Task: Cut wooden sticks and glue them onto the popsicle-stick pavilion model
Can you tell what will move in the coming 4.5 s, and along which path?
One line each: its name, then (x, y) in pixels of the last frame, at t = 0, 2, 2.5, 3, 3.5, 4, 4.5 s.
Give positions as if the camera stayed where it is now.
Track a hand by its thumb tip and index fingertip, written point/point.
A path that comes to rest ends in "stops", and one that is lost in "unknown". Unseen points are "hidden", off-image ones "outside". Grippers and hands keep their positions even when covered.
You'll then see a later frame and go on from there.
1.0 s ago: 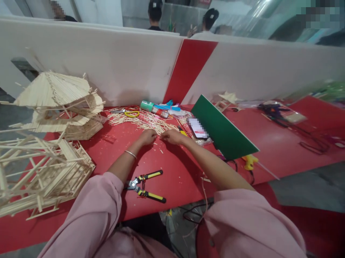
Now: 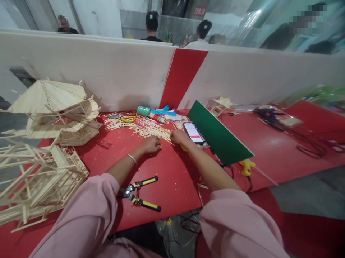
short flat wooden stick: hidden hidden hidden hidden hidden (162, 132) (168, 139)
left hand: (161, 147)/(160, 148) (149, 135)/(147, 136) (141, 132)/(137, 133) (152, 137)/(152, 138) (146, 135)/(143, 134) (160, 146)/(158, 145) (166, 135)/(164, 140)

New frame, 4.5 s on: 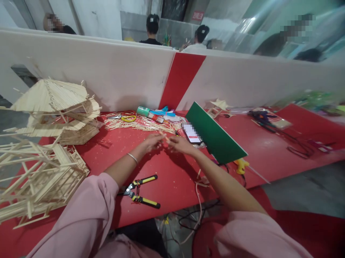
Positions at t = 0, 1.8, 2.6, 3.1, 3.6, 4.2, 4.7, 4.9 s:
yellow and black snips: (134, 191) (134, 191) (134, 191) (134, 191) (133, 192) (134, 178) (116, 157) (114, 157)
yellow utility knife: hidden (170, 135) (162, 140) stops
short flat wooden stick: (167, 139) hidden (156, 140) stops
right hand: (167, 140)/(166, 143) (174, 140)/(173, 137) (161, 144)/(165, 139) (151, 145)/(150, 145) (134, 200)/(130, 179) (138, 186)/(142, 174) (120, 160)/(125, 152) (124, 158)/(125, 160)

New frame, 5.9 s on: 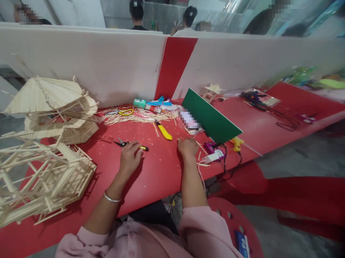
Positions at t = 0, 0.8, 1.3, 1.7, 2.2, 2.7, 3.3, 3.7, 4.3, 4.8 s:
short flat wooden stick: (156, 129) (156, 129) (155, 126) (157, 125) (161, 123) stops
bunch of long wooden sticks: hidden hidden hidden hidden hidden (142, 127) (136, 126) (130, 132) (164, 111) (152, 116)
clear plastic stick wrappers: hidden hidden hidden hidden hidden (140, 128) (134, 134) (130, 141) (135, 140) (119, 139)
left hand: (140, 148)/(142, 146) (140, 143)/(142, 141) (135, 143)/(137, 142) (129, 142)/(132, 142) (125, 139)/(128, 137) (123, 137)/(120, 132) (134, 139)/(135, 147) (130, 137)/(135, 145) (135, 139)/(138, 146) (125, 134)/(127, 145)
right hand: (180, 138)/(187, 139) (164, 134)/(165, 130) (157, 130)/(160, 129) (169, 124)/(170, 122) (149, 119)/(150, 119) (154, 121)/(155, 123) (132, 128)/(135, 131) (132, 137)/(131, 134) (164, 96)/(161, 103) (146, 118)/(146, 114)

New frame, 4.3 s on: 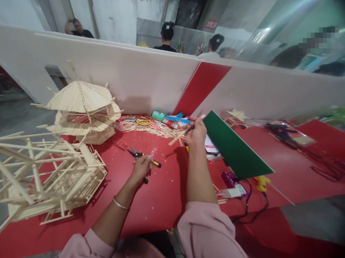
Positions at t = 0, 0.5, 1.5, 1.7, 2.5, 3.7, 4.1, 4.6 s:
bunch of long wooden sticks: (186, 130) (169, 127) (174, 126) (197, 127) hidden (252, 132) (167, 173) (158, 182)
clear plastic stick wrappers: (151, 154) (136, 150) (137, 149) (140, 150) (147, 158) (144, 160) (146, 161) (142, 159)
left hand: (152, 153)/(153, 161) (142, 146)/(142, 157) (143, 148)/(142, 158) (143, 149)/(143, 159) (154, 156)/(154, 160) (154, 156)/(150, 165) (153, 156)/(153, 166) (152, 155)/(150, 160)
right hand: (190, 116)/(184, 121) (162, 131)/(163, 127) (168, 129)/(167, 129) (182, 128)/(179, 130) (169, 126)/(166, 129) (251, 103)/(220, 114) (151, 143)/(156, 148) (150, 148)/(155, 155)

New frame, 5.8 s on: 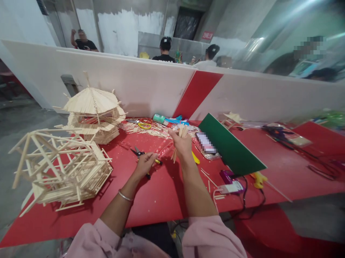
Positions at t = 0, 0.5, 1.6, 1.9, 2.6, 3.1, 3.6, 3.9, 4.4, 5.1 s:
bunch of long wooden sticks: (178, 142) (173, 148) (157, 144) stops
clear plastic stick wrappers: (157, 154) (155, 156) (144, 159) (144, 160) (143, 158) (146, 158) (145, 158) (143, 154) (148, 176) (150, 170)
pair of long wooden sticks: hidden hidden hidden hidden hidden hidden hidden (166, 134) (158, 140) (163, 140)
left hand: (159, 154)/(154, 163) (158, 153)/(156, 161) (139, 149)/(135, 152) (141, 147)/(138, 149) (141, 147)/(138, 149) (144, 148)/(142, 149) (145, 148)/(143, 149) (147, 146)/(145, 146) (153, 150)/(152, 157) (155, 151)/(152, 158)
right hand: (167, 130)/(171, 137) (163, 135)/(164, 142) unknown

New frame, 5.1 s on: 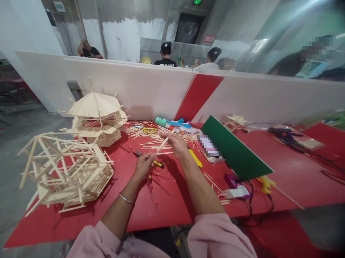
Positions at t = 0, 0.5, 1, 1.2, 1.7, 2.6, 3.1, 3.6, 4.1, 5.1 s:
clear plastic stick wrappers: (151, 172) (149, 160) (151, 158) (151, 158) (150, 158) (150, 159) (150, 159) (151, 159) stops
pair of long wooden sticks: (164, 143) (166, 130) hidden hidden hidden (157, 126) (154, 123) (159, 117) (166, 118) (165, 118)
left hand: (156, 153)/(153, 161) (146, 154)/(147, 154) (145, 153)/(140, 155) (145, 153)/(141, 155) (146, 153)/(141, 155) (146, 153)/(141, 156) (146, 154)/(141, 157) (147, 152)/(142, 156) (147, 151)/(142, 155) (147, 150)/(145, 153)
right hand: (173, 128)/(167, 133) (164, 132)/(167, 130) (162, 129)/(164, 128) (163, 128)/(165, 128) (161, 131)/(163, 130) (156, 129)/(159, 128) (157, 128)/(160, 127) (159, 121)/(161, 122) (162, 122)/(166, 127) (164, 125)/(169, 123)

